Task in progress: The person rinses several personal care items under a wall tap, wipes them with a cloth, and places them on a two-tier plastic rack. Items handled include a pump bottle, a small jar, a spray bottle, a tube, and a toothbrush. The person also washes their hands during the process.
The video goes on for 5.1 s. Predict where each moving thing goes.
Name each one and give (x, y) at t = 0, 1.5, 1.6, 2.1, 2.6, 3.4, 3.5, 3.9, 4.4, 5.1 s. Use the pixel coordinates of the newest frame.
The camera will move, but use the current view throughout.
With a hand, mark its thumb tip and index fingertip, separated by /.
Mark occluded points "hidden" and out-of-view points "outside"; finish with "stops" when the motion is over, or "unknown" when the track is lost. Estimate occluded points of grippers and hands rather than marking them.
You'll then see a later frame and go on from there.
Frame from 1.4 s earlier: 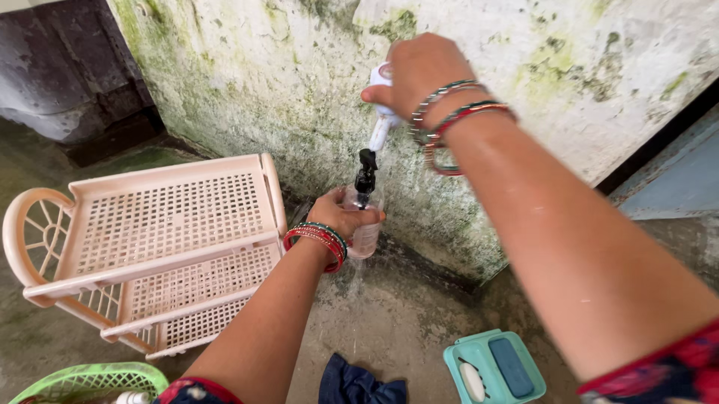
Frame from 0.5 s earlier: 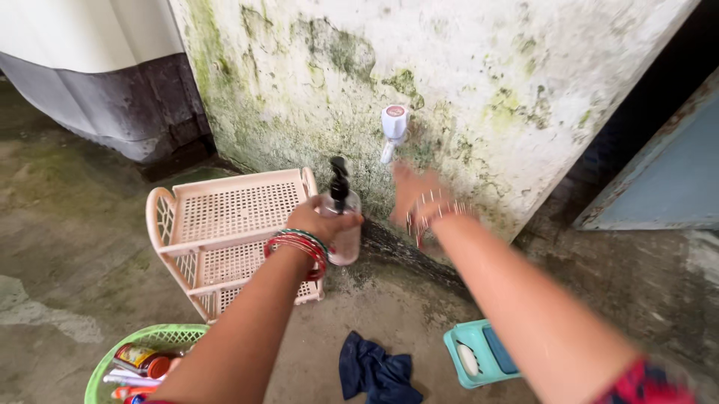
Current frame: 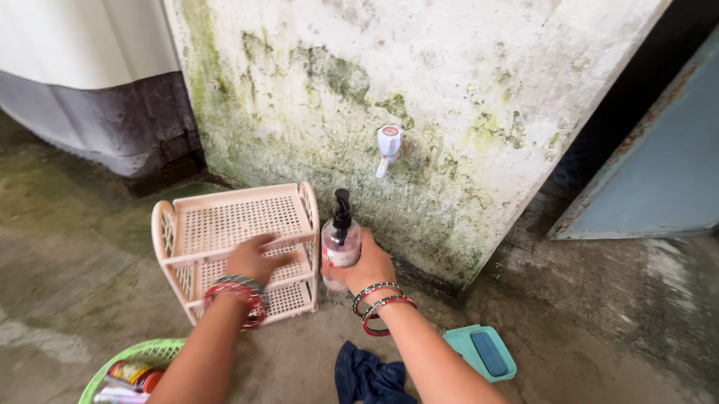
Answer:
clear pump bottle with pink label: (340, 249) (232, 209) (228, 207) (210, 201) (208, 199) (194, 201) stops
green plastic basket of toiletries: (133, 378) (133, 378) (133, 378) (133, 378) (133, 378) (133, 378) (133, 378) (133, 378) (133, 378) (169, 381)
left hand: (293, 254)/(270, 235) (196, 241)/(164, 241) (209, 246)/(194, 249) (208, 261)/(192, 229) (211, 260)/(196, 233) (194, 257)/(158, 263) (190, 261)/(153, 271) (161, 308)/(154, 315) (139, 345)/(119, 346) (146, 376)/(104, 379)
right hand: (322, 273)/(349, 235) (227, 232)/(247, 196) (223, 229)/(243, 196) (215, 231)/(235, 192) (213, 230)/(231, 203) (231, 241)/(240, 223) (230, 249)/(237, 230) (215, 274)/(221, 255) (197, 329)/(205, 312) (212, 390)/(218, 385)

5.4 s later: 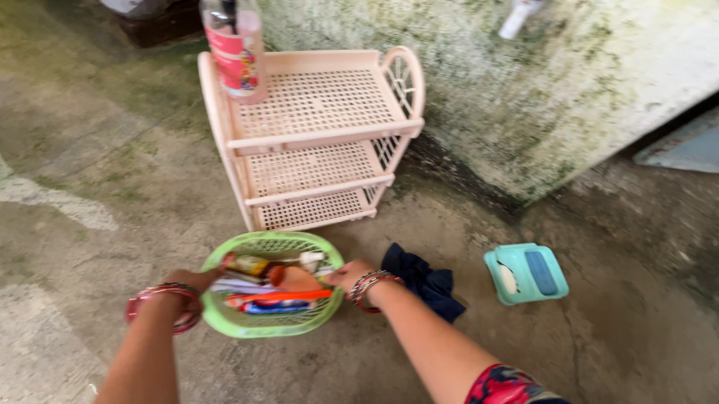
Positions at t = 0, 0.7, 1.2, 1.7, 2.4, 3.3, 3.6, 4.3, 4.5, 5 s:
small jar with orange lid and yellow label: (254, 267) (254, 267) (254, 267) (254, 267) (343, 262) (376, 234) (371, 246) (354, 249) (353, 245) (375, 234)
green plastic basket of toiletries: (273, 284) (369, 283) stops
dark blue cloth: (422, 283) (422, 283) (422, 283) (422, 283) (422, 283) (422, 283) (422, 283) (486, 306) (476, 316) (577, 289)
left hand: (224, 268)/(199, 295) (365, 257)/(337, 240) (374, 293)/(340, 265) (329, 286)/(303, 260) (334, 273)/(316, 248) (421, 266)/(403, 227) (437, 273)/(410, 239) (423, 264)/(394, 237) (420, 262)/(392, 235) (452, 267)/(418, 234)
right hand: (325, 279)/(330, 281) (460, 272)/(458, 261) (432, 272)/(427, 255) (406, 279)/(403, 265) (376, 289)/(371, 255) (426, 257)/(423, 228) (480, 269)/(471, 253) (442, 305)/(446, 272) (442, 315)/(440, 304) (523, 237)/(505, 231)

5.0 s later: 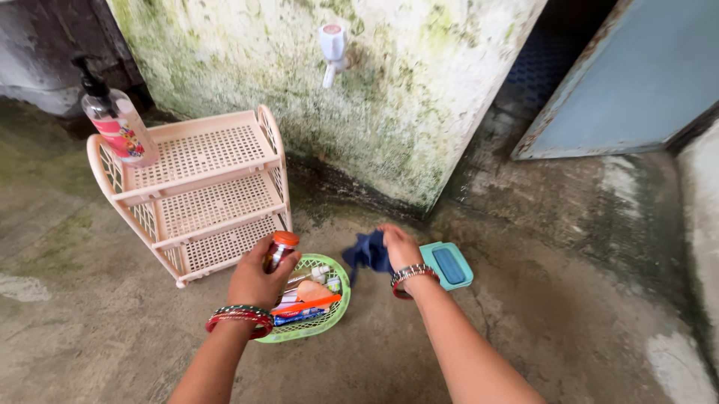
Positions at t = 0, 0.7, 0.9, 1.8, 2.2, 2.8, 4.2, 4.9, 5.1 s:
small jar with orange lid and yellow label: (280, 251) (329, 273) (309, 260) (292, 253) (273, 259) (292, 271) (282, 252) (221, 216) (227, 216)
dark blue cloth: (367, 254) (330, 224) (374, 234) (330, 220) (298, 230) (307, 237) (309, 232) (307, 266) (324, 226)
left hand: (297, 257)/(276, 238) (347, 272)/(337, 248) (330, 237)/(321, 219) (269, 206)/(302, 218) (255, 203)/(293, 223) (261, 218)/(300, 231) (242, 219)/(293, 246) (294, 202)/(254, 190) (290, 213)/(254, 193)
right hand: (387, 232)/(378, 231) (346, 203)/(344, 214) (379, 200)/(365, 209) (342, 202)/(351, 188) (288, 228)/(296, 207) (303, 227)/(306, 203) (296, 232)/(309, 200) (307, 234)/(296, 260) (324, 206)/(320, 209)

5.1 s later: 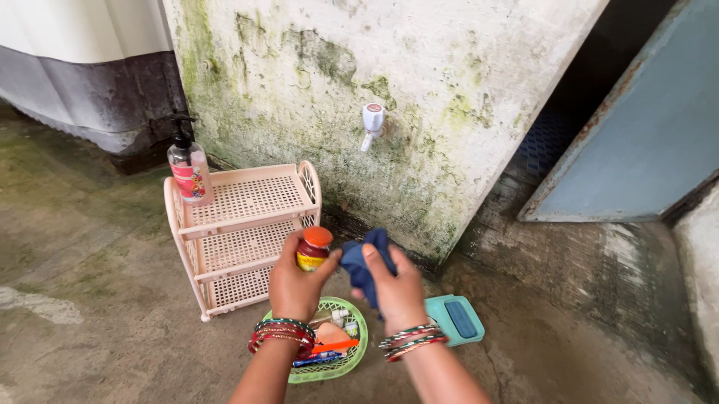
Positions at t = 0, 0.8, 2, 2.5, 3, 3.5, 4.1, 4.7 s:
small jar with orange lid and yellow label: (313, 251) (344, 287) (349, 220) (360, 194) (356, 180) (356, 186) (356, 186) hidden
dark blue cloth: (366, 265) (350, 268) (379, 330) stops
left hand: (341, 253)/(311, 234) (343, 288)/(339, 273) (365, 225)/(344, 213) (374, 201)/(354, 187) (372, 182)/(356, 176) (368, 185)/(361, 181) (367, 194)/(357, 193) (359, 197)/(344, 190)
right hand: (368, 249)/(362, 251) (352, 263)/(358, 252) (369, 187)/(372, 184) (357, 131)/(367, 120) (367, 126)/(358, 125) (372, 130)/(360, 124) (379, 138)/(355, 108) (336, 171)/(332, 176)

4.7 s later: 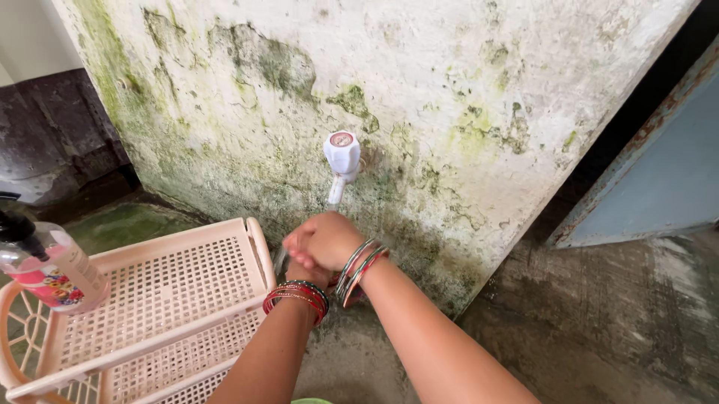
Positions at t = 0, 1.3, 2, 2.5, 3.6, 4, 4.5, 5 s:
small jar with orange lid and yellow label: hidden (323, 242) (339, 307) (333, 362) (210, 332) (132, 275) (135, 247) (141, 241)
left hand: (335, 253)/(315, 242) (341, 272)/(316, 245) (284, 366)/(265, 326) (286, 380)/(278, 319) (77, 369)/(86, 351) (146, 362)/(126, 318) (130, 344)/(135, 326) (131, 342)/(134, 325)
right hand: (291, 230)/(286, 238) (316, 281)/(324, 249) (315, 337)/(355, 271) (318, 375)/(343, 319) (202, 370)/(232, 320) (132, 305)/(162, 257) (135, 277)/(163, 240) (157, 273)/(173, 231)

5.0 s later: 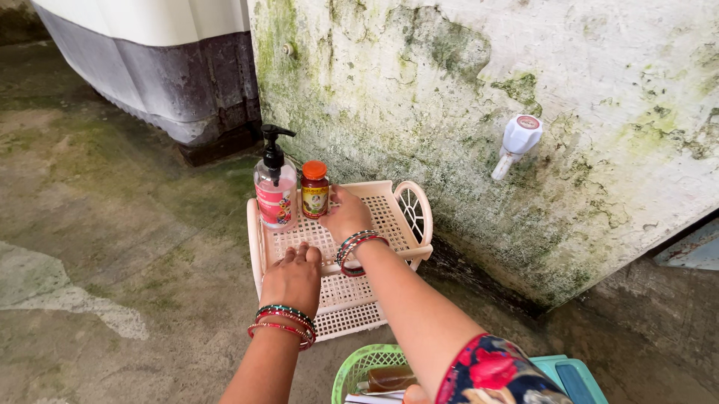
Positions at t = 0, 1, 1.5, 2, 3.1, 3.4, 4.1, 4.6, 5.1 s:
dark blue cloth: outside outside outside outside outside outside (509, 367) (523, 397) (475, 377)
amber spray bottle with white nozzle: (389, 378) (389, 378) (389, 378) (389, 378) (401, 357) (413, 367) (459, 390) outside outside
left hand: (309, 271)/(309, 258) (410, 388)/(416, 354) outside/(411, 386) (391, 391)/(380, 359) (418, 366)/(397, 340) (427, 368)/(394, 338) (393, 316)/(400, 328) (435, 347)/(432, 352) (409, 347)/(401, 350)
right hand: (320, 219)/(333, 186) (442, 373)/(436, 357) (454, 391)/(448, 382) (438, 378)/(434, 347) (443, 346)/(438, 326) outside/(490, 365) (500, 353)/(498, 347) (515, 383)/(509, 362) (472, 376)/(489, 343)

